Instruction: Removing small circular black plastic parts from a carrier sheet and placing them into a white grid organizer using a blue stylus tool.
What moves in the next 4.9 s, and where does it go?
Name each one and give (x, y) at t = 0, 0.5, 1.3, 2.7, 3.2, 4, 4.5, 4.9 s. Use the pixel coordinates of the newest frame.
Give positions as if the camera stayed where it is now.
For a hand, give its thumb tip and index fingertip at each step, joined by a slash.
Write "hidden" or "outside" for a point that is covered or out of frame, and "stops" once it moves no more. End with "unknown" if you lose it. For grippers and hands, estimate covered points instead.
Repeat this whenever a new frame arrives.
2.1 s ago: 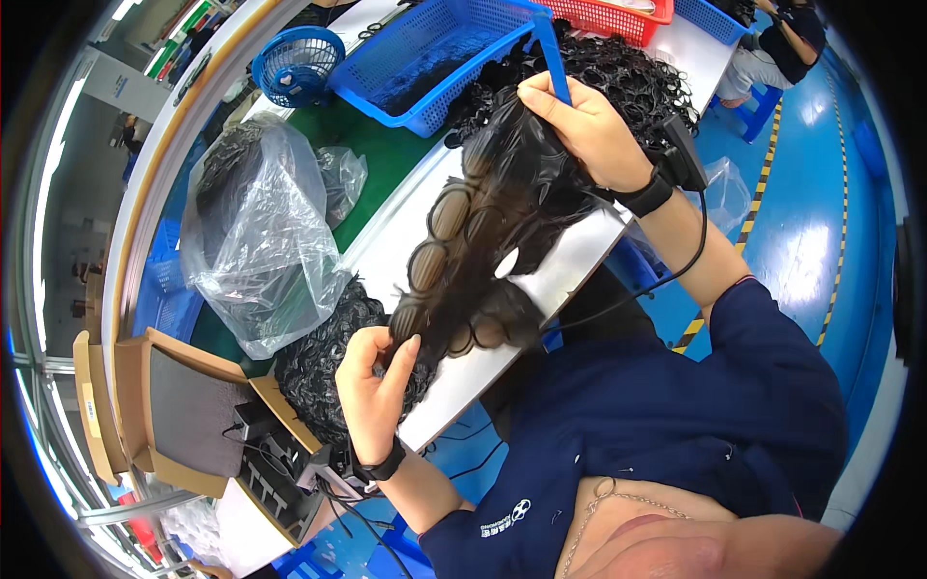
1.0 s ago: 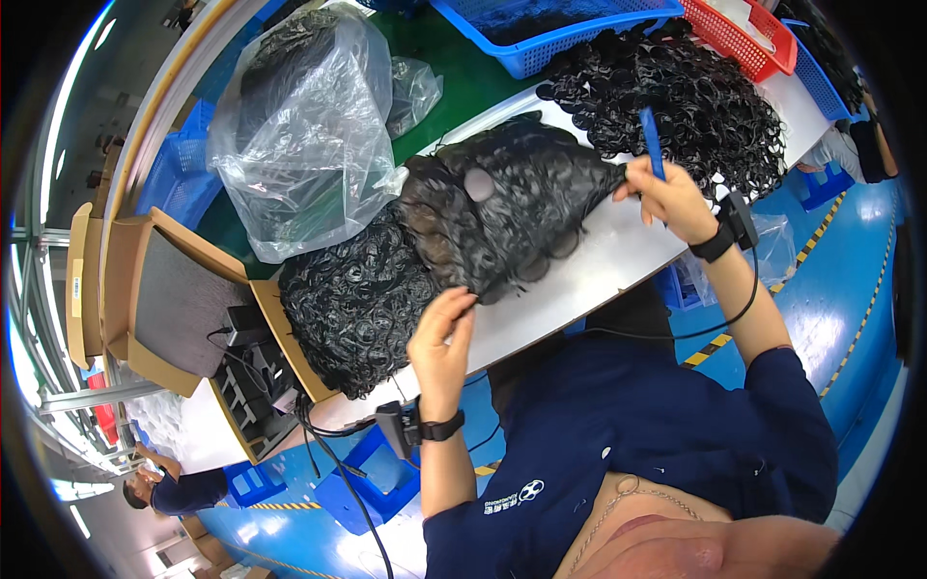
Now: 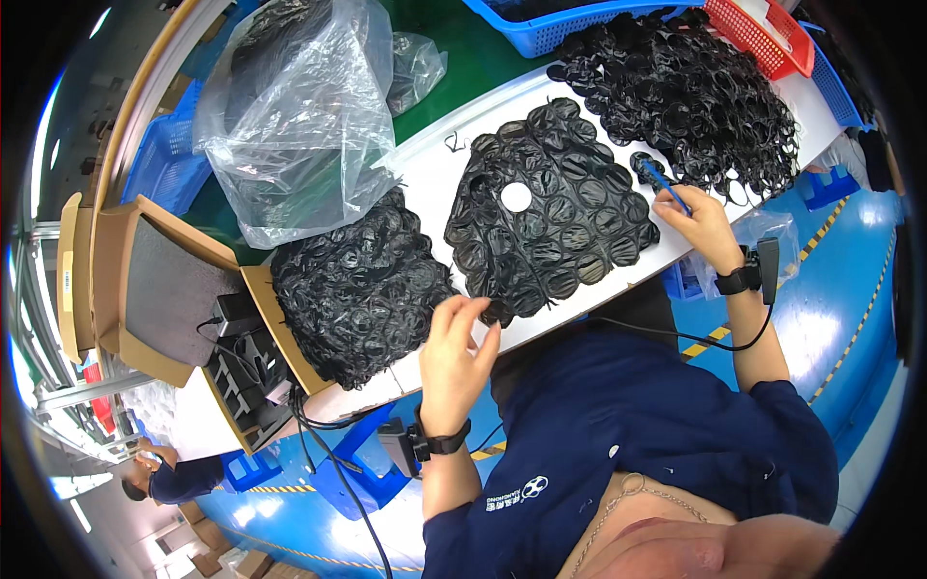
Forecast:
blue stylus tool: (668, 190) (623, 104) (565, 89) (701, 249) (691, 264) (748, 193) (698, 220) (684, 252)
left hand: (492, 328)/(486, 305) (433, 181)/(426, 182) (433, 183)/(426, 181) (627, 293)/(639, 259) (626, 286)/(635, 257) (627, 287)/(639, 261) (624, 272)/(628, 239) (622, 271)/(622, 233)
right hand: (661, 207)/(663, 202) (615, 117)/(602, 122) (564, 111)/(566, 103) (672, 241)/(663, 231) (654, 257)/(649, 249) (720, 162)/(717, 147) (659, 208)/(652, 196) (644, 239)/(635, 227)

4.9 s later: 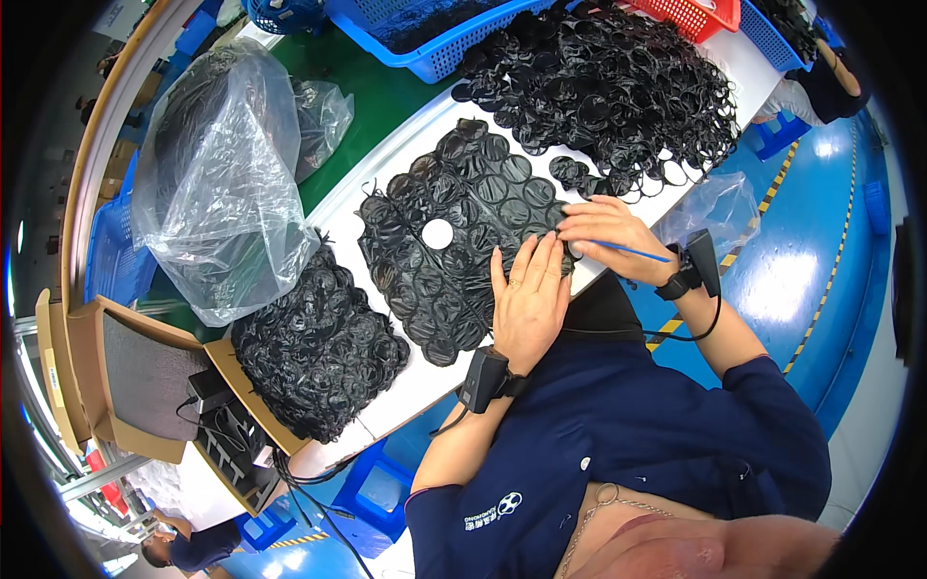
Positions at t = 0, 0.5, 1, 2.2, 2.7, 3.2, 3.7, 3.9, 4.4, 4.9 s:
blue stylus tool: (626, 249) (664, 156) (665, 153) (637, 188) (616, 226) (614, 227) (648, 166) (598, 191) (588, 197) (644, 107)
left hand: (565, 280)/(557, 243) (569, 278)/(563, 247) (369, 248)/(352, 245) (344, 243)/(326, 224) (542, 266)/(549, 238) (542, 268)/(550, 238) (542, 264)/(549, 236) (535, 249)/(532, 217) unknown
right hand: (581, 244)/(570, 234) (626, 138)/(617, 123) (631, 126)/(622, 107) (593, 188)/(580, 177) (574, 230)/(567, 223) (572, 231)/(566, 223) (593, 157)/(586, 152) (554, 197)/(546, 187) (549, 204)/(542, 196) (600, 85)/(600, 72)

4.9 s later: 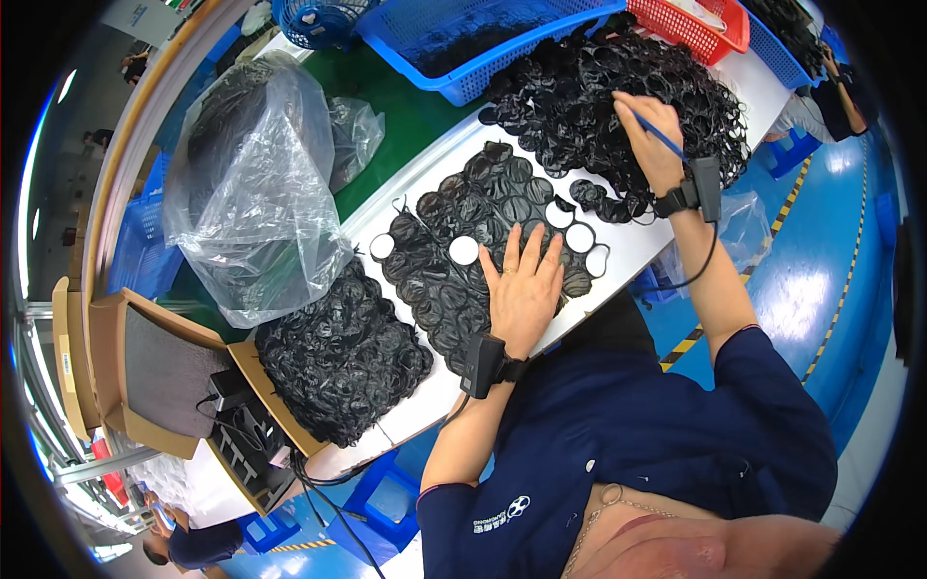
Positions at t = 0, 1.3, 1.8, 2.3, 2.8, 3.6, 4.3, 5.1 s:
blue stylus tool: (656, 133) (621, 188) (653, 144) (669, 121) (589, 184) (591, 190) (589, 189) (584, 198)
left hand: (557, 270)/(557, 238) (492, 150)/(476, 136) (494, 151)/(484, 136) (473, 147)/(468, 139) (490, 149)/(478, 142) (456, 149)/(454, 147) (470, 166)/(472, 145) (531, 244)/(525, 215)
right hand: (615, 113)/(615, 100) (579, 194)/(569, 189) (615, 126)/(611, 112) (625, 109)/(617, 103) (550, 184)/(540, 180) (553, 190)/(543, 179) (552, 189)/(541, 180) (548, 205)/(542, 196)

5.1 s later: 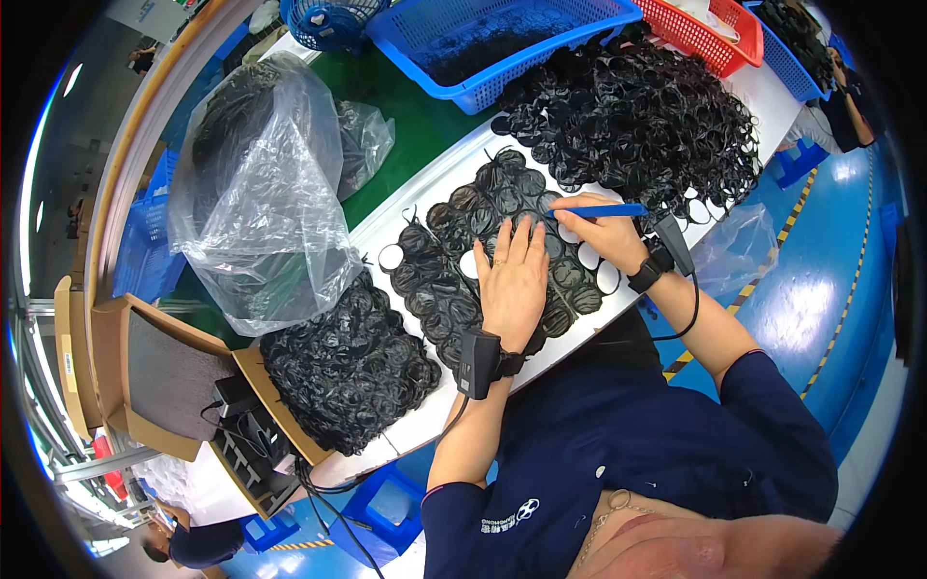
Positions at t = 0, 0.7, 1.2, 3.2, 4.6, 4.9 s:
blue stylus tool: (597, 211) (609, 190) (579, 185) (558, 167) (565, 153) (563, 156)
left hand: (542, 257)/(537, 228) (544, 258)/(541, 228) (534, 235)/(522, 205) unknown
right hand: (561, 218)/(555, 208) (585, 163)/(578, 148) (544, 192)/(535, 185) (534, 139)/(526, 130) (526, 162)/(518, 157) (525, 169)/(519, 163)

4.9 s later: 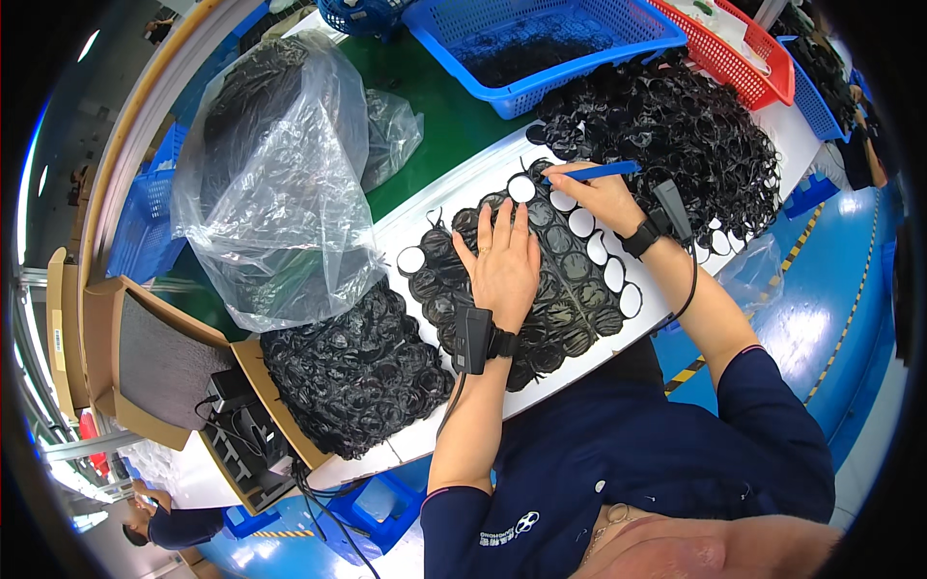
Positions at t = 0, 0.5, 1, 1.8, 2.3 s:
blue stylus tool: (594, 172) (631, 136) (688, 122) (690, 142) (713, 144)
right hand: (555, 181)/(548, 174) (603, 120)/(602, 110) (656, 110)/(646, 94) (662, 131)/(656, 122) (681, 124)/(676, 112)

